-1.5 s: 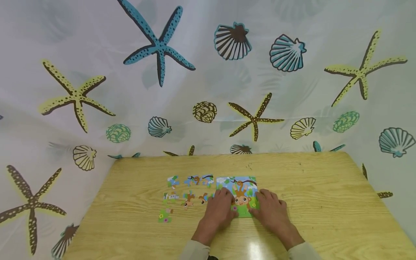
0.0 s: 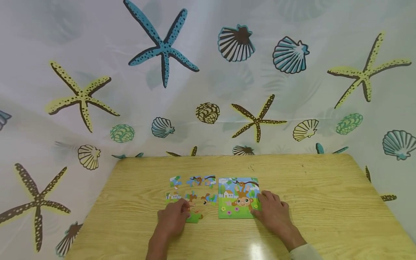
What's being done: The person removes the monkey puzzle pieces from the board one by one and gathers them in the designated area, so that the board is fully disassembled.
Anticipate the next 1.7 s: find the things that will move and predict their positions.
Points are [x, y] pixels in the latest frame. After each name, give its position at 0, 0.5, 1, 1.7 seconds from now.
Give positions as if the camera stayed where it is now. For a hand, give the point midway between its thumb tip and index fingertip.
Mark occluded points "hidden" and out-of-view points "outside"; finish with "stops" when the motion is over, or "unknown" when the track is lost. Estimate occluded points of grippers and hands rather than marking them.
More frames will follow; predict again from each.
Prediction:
left hand: [182, 201] [179, 204] [202, 199] [236, 196]

